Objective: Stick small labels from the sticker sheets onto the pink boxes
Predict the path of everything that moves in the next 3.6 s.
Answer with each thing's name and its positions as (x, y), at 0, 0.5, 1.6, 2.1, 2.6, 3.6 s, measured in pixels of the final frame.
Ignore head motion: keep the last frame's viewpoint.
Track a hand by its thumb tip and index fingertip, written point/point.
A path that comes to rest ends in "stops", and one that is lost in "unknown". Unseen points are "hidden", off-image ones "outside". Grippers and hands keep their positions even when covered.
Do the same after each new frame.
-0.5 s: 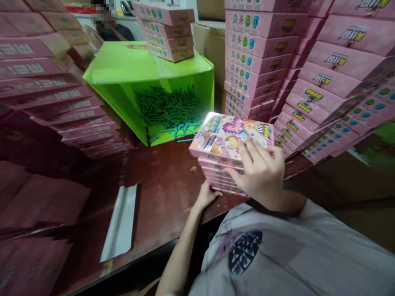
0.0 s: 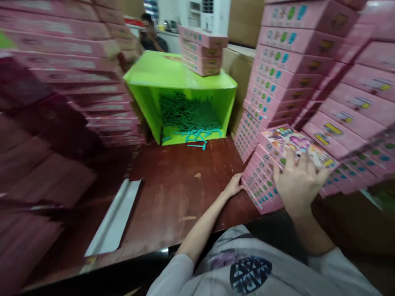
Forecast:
stack of pink boxes: (281, 169) (261, 180) stops
stack of pink boxes: (23, 247) (23, 247) (23, 247) outside outside (86, 241)
left hand: (251, 188)/(247, 174) (173, 212)/(165, 202) unknown
right hand: (278, 162)/(291, 147) (205, 203)/(204, 192) (170, 230)/(169, 213) (178, 221)/(175, 212) (176, 227)/(174, 218) (98, 216)/(82, 206)

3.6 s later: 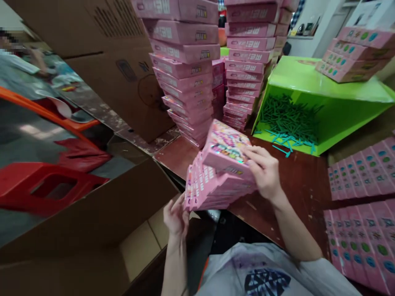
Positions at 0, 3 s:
left hand: (172, 202)/(187, 195) (239, 175)/(230, 167)

